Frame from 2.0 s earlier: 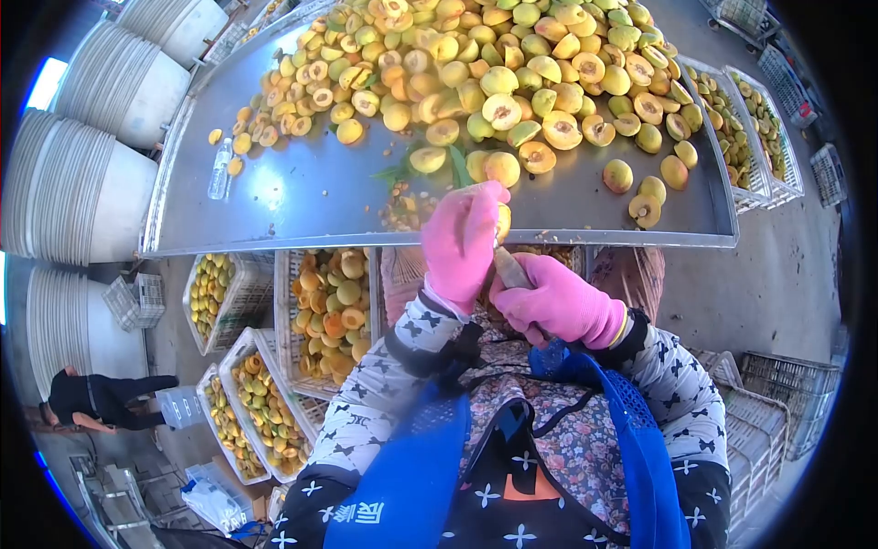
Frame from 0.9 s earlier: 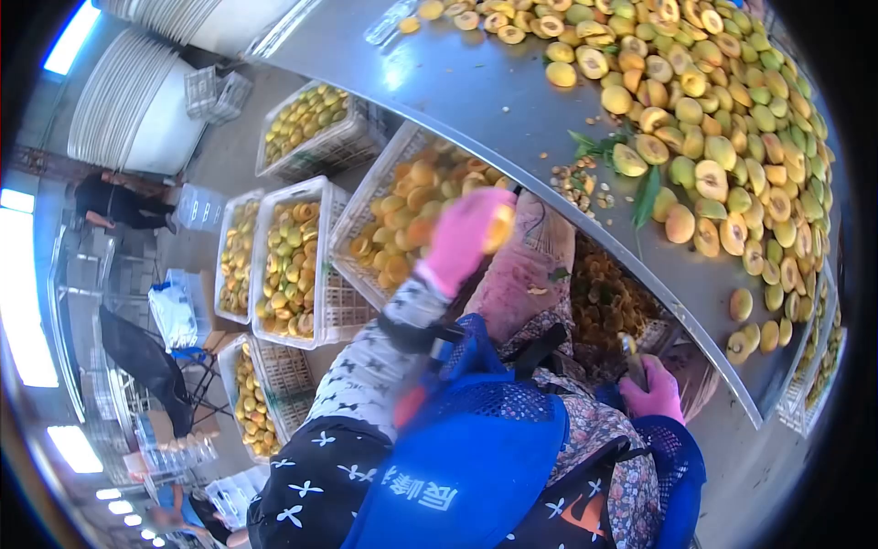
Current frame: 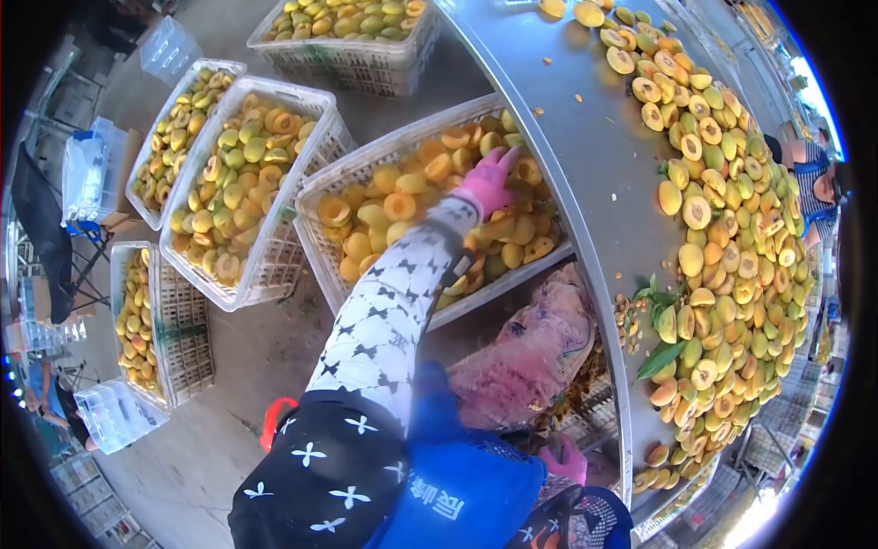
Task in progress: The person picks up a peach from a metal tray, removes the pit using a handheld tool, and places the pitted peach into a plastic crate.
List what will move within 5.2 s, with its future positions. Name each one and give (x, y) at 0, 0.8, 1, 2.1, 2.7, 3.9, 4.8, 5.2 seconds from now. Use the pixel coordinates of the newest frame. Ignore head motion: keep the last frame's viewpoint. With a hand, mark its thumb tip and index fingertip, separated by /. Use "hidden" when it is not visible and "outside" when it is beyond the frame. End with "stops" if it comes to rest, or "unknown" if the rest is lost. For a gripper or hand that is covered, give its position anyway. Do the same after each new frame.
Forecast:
pitting tool with wooden handle: (554, 446) (566, 430) (564, 426) (565, 433) (568, 436) (574, 427) (570, 422) (570, 421)
left hand: (515, 188)/(519, 149) (403, 202)/(397, 169) (367, 223)/(356, 194) (496, 233)/(499, 206) (567, 223)/(561, 194) (516, 261)/(521, 215) (475, 172)/(454, 135) (427, 221)/(420, 185)
right hand: (539, 452)/(557, 435) (551, 432)/(561, 419) (550, 433)/(562, 416) (554, 439)/(563, 428) (557, 437)/(568, 426) (561, 426)/(576, 413) (560, 423)/(574, 408) (558, 418)/(570, 404)

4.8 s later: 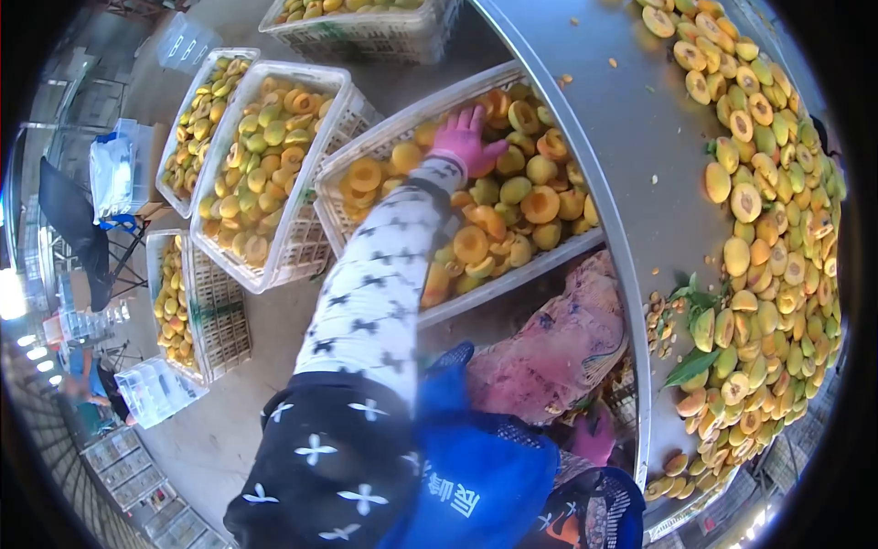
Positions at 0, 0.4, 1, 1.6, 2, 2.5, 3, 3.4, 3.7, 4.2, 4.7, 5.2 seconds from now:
pitting tool with wooden handle: (593, 420) (592, 420) (588, 426) (598, 428) (613, 456) (613, 475) (616, 506) (626, 519) (636, 518) (625, 531) (624, 524) (671, 530)
pale yellow peach half: (705, 329) (705, 329) (705, 329) (705, 329) (705, 329) (705, 329) (705, 329) (705, 329) (705, 329) (705, 329) (714, 320) (669, 526)
long green leaf: (690, 368) (690, 368) (690, 368) (690, 368) (690, 368) (690, 368) (690, 368) (690, 368) (690, 368) (706, 414) hidden hidden
left hand: (503, 146)/(478, 106) (450, 199)/(442, 162) (412, 177)/(385, 152) (472, 272)/(476, 224) (443, 256)/(436, 240) (455, 268)/(445, 262) (635, 492)/(664, 480) (697, 322)/(712, 288) (707, 407)/(701, 376) (692, 432)/(688, 409) (707, 328)/(723, 281) (661, 527)/(716, 501)
right hand: (581, 420)/(599, 405) (579, 415)/(594, 401) (574, 424)/(596, 409) (585, 427)/(605, 416) (601, 454)/(617, 446) (602, 481)/(623, 469) (602, 513)/(621, 500) (617, 522)/(634, 512) (627, 520)/(644, 511) (617, 531)/(635, 525) (615, 527)/(633, 517) (657, 535)/(680, 522)

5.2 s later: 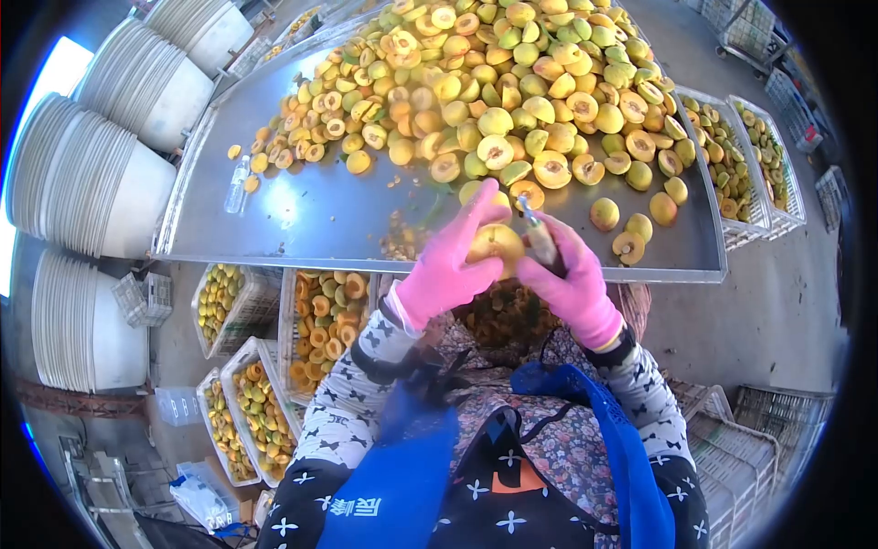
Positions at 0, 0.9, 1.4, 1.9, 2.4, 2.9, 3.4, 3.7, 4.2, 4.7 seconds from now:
pitting tool with wooden handle: (539, 239) (515, 263) (495, 282) (487, 293) (485, 295) (490, 303) (498, 325) (520, 336) (516, 324) (566, 312)
pale yellow peach half: (494, 250) (480, 256) (478, 247) (479, 256) (480, 264) (487, 268) (451, 287) (333, 301) hidden hidden
left hand: (495, 261)/(485, 184) (490, 246)/(491, 217) (479, 227)/(483, 216) (467, 212)/(485, 234) (459, 226)/(484, 245) (475, 227)/(499, 249) (448, 241)/(475, 274) (349, 303)/(335, 287) (363, 284)/(362, 282) (498, 223)/(501, 192)
right hand: (524, 261)/(532, 225) (516, 281)/(523, 254) (489, 307)/(502, 287) (475, 319)/(484, 299) (484, 322)/(492, 299) (483, 336)/(483, 333) (488, 353)/(492, 350) (520, 356)/(525, 342) (511, 343)/(524, 332) (565, 332)/(574, 307)

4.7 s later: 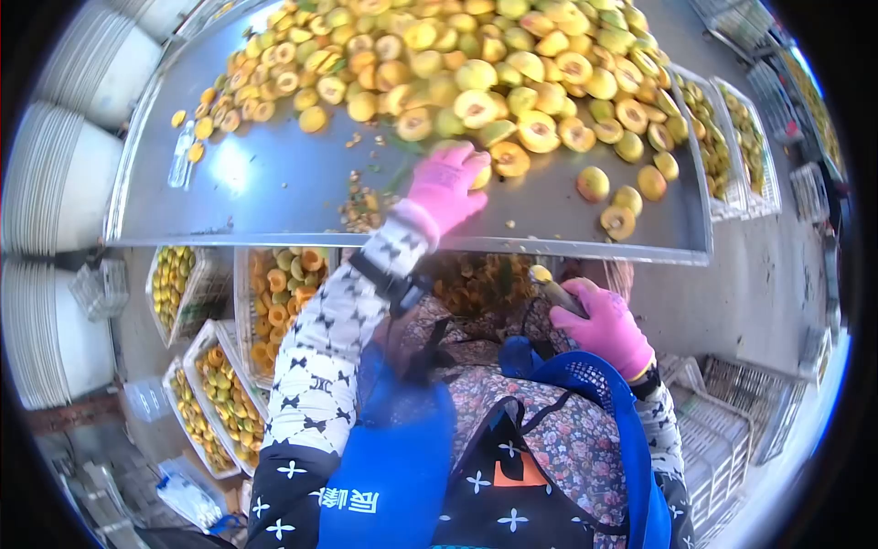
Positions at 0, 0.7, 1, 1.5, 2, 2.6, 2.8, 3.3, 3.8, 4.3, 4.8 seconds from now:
pitting tool with wooden handle: (558, 294) (546, 286) (532, 310) (517, 329) (520, 332) (502, 293) (499, 290) (481, 303) (484, 319) (514, 304) (505, 313)
red-blushed peach half: (477, 172) (437, 239) (451, 258) (459, 287) (461, 306) (463, 270) (467, 274) (468, 260) (470, 272) (301, 285) hidden
left hand: (481, 191)/(484, 155) (421, 216)/(453, 205) (440, 237)/(460, 223) (484, 297)/(478, 282) (481, 301)/(499, 281) (447, 237)/(485, 239) (466, 257)/(487, 247) (451, 229)/(476, 232) (465, 213)/(495, 260) (299, 271)/(300, 261) (324, 247)/(323, 239)
right hand: (558, 317)/(566, 288) (537, 310)/(554, 285) (522, 334)/(532, 301) (523, 343)/(528, 317) (531, 337)/(508, 342) (498, 309)/(512, 281) (495, 308)/(513, 287) (469, 325)/(482, 314) (477, 352)/(472, 349) (509, 322)/(519, 308) (503, 334)/(511, 314)

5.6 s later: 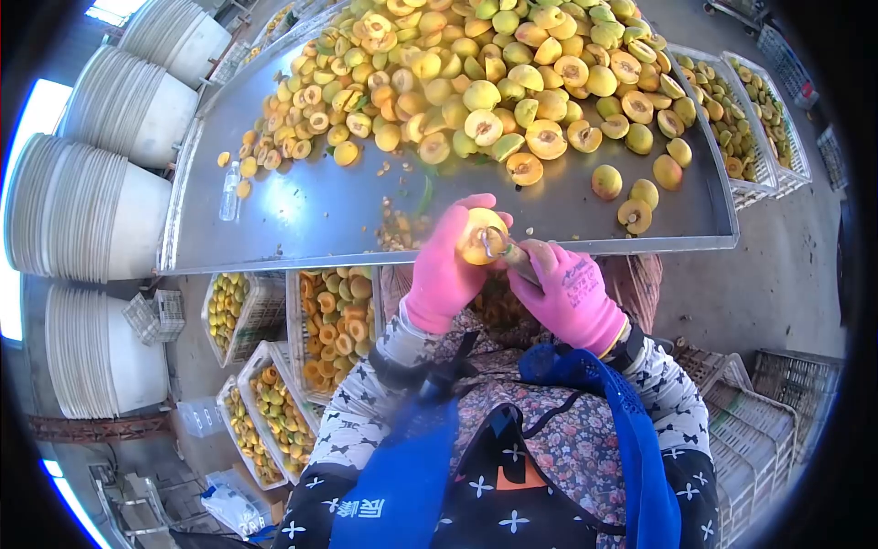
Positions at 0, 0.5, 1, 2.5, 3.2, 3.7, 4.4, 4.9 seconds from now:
pitting tool with wooden handle: (517, 258) (508, 261) (511, 265) (489, 302) (558, 265) (544, 282) (574, 305) (523, 231)
yellow peach half: (481, 236) (482, 252) (481, 246) (478, 265) (335, 340) hidden hidden hidden
yellow peach half: (434, 148) (434, 148) (434, 148) (434, 148) (434, 148) (434, 148) (437, 151) (468, 232)
left hand: (456, 211)/(489, 202) (479, 233)/(484, 216) (466, 216)/(489, 210) (465, 227)/(487, 238) (331, 329)/(328, 321) (380, 340)/(376, 339) (456, 158)/(427, 153) (448, 215)/(475, 194)
right hand: (518, 278)/(523, 250) (515, 282)/(523, 266) (510, 286)/(514, 263) (479, 340)/(479, 332) (556, 283)/(561, 267) (545, 294)/(556, 276) (576, 317)/(581, 290) (516, 257)/(524, 218)

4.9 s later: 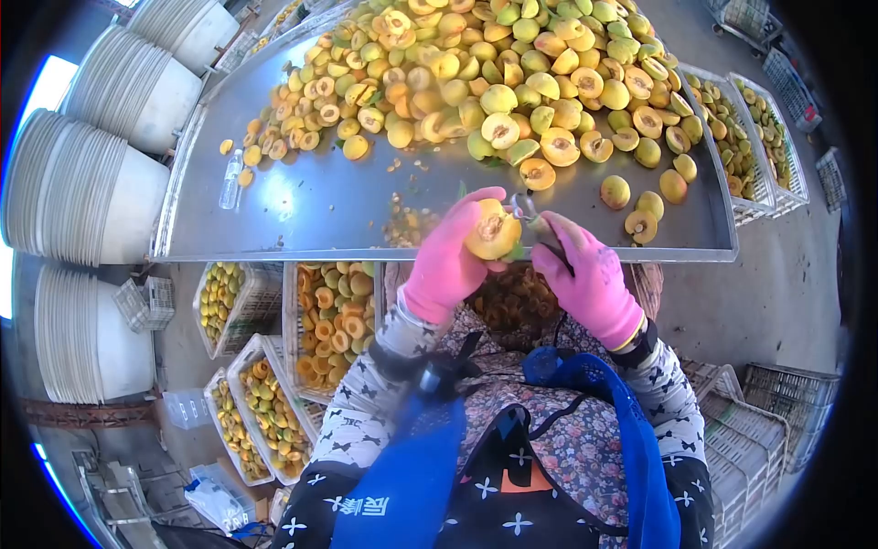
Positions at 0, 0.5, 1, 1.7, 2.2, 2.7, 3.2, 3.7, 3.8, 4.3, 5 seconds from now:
pitting tool with wooden handle: (543, 232) (517, 270) (509, 267) (502, 290) (531, 326) (542, 304) (549, 308) (606, 313) (605, 309) (553, 199) (555, 231)
yellow peach half: (491, 229) (489, 250) (493, 241) (495, 251) (470, 287) (350, 323) hidden hidden hidden hidden hidden
orange peach half: (536, 174) (536, 174) (536, 174) (536, 174) (536, 174) (536, 174) (536, 174) (540, 172) (545, 175) (522, 226) (501, 235)
left hand: (472, 211)/(497, 193) (489, 233)/(494, 213) (494, 222)/(490, 210) (473, 210)/(501, 227) (474, 250)/(493, 267) (355, 328)/(340, 311) (372, 296)/(366, 293) (544, 177)/(525, 176) (554, 183)/(536, 175) (533, 220)/(537, 205) (486, 217)/(499, 189)
right hand: (535, 257)/(545, 220) (512, 290)/(520, 267) (507, 285)/(515, 270) (488, 315)/(499, 312) (532, 344)/(537, 339) (538, 319)/(549, 299) (550, 325)/(560, 312) (603, 326)/(613, 315) (602, 322)/(611, 311) (543, 228)/(543, 203) (527, 250)/(542, 224)

